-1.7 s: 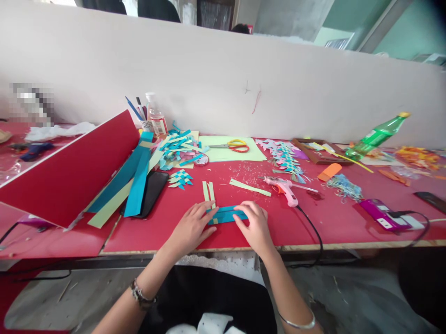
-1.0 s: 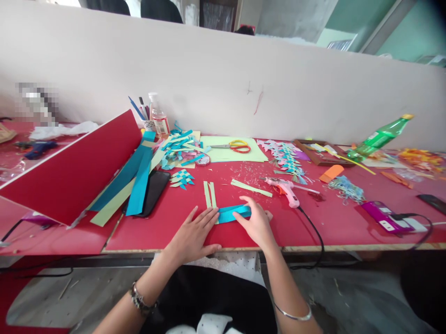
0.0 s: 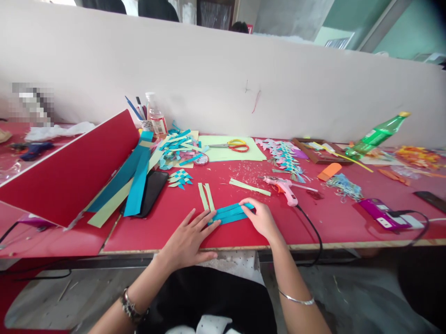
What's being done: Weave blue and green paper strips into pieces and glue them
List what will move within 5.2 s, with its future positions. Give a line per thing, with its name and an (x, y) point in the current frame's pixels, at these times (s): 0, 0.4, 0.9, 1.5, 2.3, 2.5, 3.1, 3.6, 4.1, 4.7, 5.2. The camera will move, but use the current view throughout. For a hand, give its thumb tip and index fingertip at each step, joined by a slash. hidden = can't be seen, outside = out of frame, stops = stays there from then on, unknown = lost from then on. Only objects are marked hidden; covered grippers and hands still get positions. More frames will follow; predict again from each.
right hand: (244, 206)/(240, 206) (245, 205)/(240, 204) (246, 212)/(258, 198) (242, 213)/(247, 199) (247, 210)/(245, 208) (248, 210)/(245, 208) (251, 210)/(249, 207) (223, 218)/(218, 204) (223, 213)/(220, 207) (224, 205)/(228, 210) (226, 206)/(230, 208)

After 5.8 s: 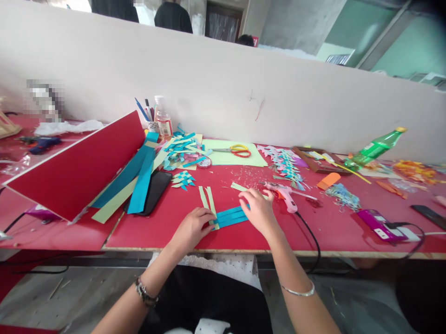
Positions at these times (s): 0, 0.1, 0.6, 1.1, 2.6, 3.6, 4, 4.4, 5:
left hand: (214, 224)/(218, 220) (213, 224)/(217, 220) (207, 223)/(206, 207) (207, 223)/(211, 210) (207, 224)/(213, 220) (207, 223)/(213, 220) (207, 223)/(214, 220) (208, 223)/(214, 211) (209, 227)/(212, 216)
right hand: (242, 200)/(238, 199) (233, 208)/(228, 200) (212, 232)/(211, 213) (212, 229)/(209, 212) (210, 201)/(213, 197) (210, 190)/(214, 193) (210, 190)/(211, 190) (221, 179)/(218, 181) (214, 230)/(212, 216)

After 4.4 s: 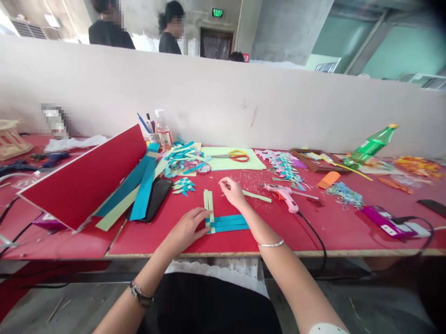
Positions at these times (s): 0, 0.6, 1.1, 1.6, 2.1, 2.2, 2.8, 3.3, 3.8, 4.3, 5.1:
left hand: (209, 227)/(215, 215) (211, 230)/(213, 219) (210, 231)/(216, 228) (215, 233)/(214, 228) (213, 227)/(214, 229) (212, 225)/(214, 229) (212, 222)/(212, 229) (210, 219)/(210, 229) (210, 220)/(208, 231) (210, 220)/(209, 230) (210, 220)/(205, 232)
right hand: (221, 183)/(218, 185) (215, 233)/(213, 219) (220, 226)/(219, 220) (237, 229)/(234, 224) (239, 221)/(235, 223) (237, 219)/(234, 221) (210, 214)/(208, 216) (239, 210)/(241, 198) (239, 214)/(237, 210) (231, 220)/(229, 215) (228, 225)/(228, 202)

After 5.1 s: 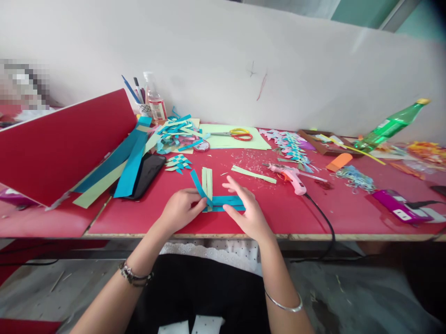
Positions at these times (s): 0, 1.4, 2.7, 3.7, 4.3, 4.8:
right hand: (226, 205)/(228, 178) (224, 207)/(222, 196) (231, 195)/(227, 189) (221, 185)/(213, 182) (227, 203)/(226, 200) (219, 204)/(221, 203)

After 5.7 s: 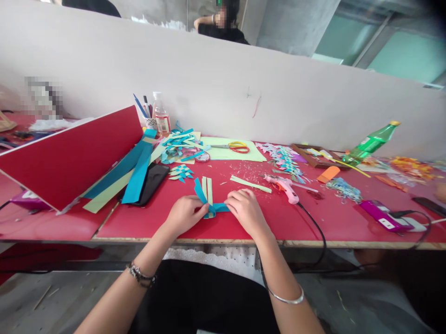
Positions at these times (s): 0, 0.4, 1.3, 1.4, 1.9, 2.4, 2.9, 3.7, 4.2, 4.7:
right hand: (229, 203)/(224, 207) (220, 198)/(220, 189) (213, 201)/(211, 195) (214, 200)/(216, 195) (217, 202)/(212, 192) (212, 207)/(203, 191) (228, 201)/(224, 189) (234, 199)/(228, 197) (233, 202)/(230, 203) (229, 195)/(215, 192)

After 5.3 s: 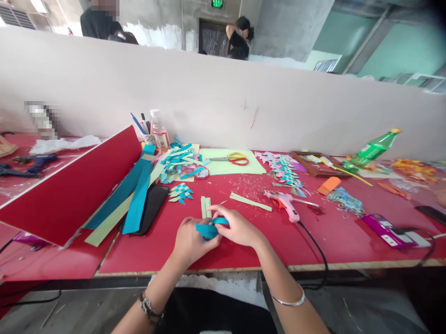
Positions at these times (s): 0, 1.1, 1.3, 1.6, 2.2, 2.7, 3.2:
folded light green paper strip: (251, 202) (251, 202) (251, 202) (251, 203) (251, 203) (262, 198) (222, 223)
left hand: (217, 233)/(212, 234) (209, 220)/(204, 237) stops
right hand: (217, 226)/(207, 210) (257, 205)/(250, 197) (267, 209)/(262, 204) (266, 208)/(260, 207) (268, 214)/(261, 208) (257, 211)/(256, 211) (231, 242)/(223, 242)

